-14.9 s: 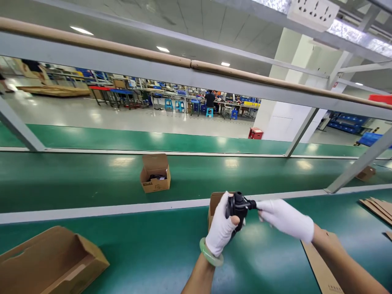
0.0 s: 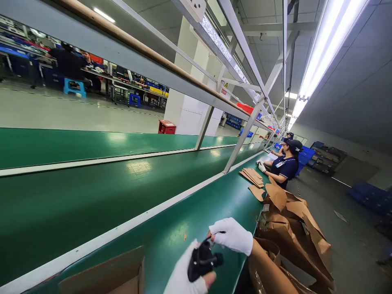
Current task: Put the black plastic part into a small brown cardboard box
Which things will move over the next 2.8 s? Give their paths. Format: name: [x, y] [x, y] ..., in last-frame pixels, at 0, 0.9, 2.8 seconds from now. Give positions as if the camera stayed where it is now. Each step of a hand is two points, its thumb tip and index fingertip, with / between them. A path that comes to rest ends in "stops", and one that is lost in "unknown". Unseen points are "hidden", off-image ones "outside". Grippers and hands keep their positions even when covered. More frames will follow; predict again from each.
black plastic part with cord: [203, 261] [183, 254] [104, 216]
small brown cardboard box: [110, 278] [110, 278] [107, 211]
left hand: [211, 269]/[204, 244] outside/[177, 244] unknown
right hand: [209, 239]/[208, 243] [204, 237]/[199, 248] [117, 218]/[119, 218]

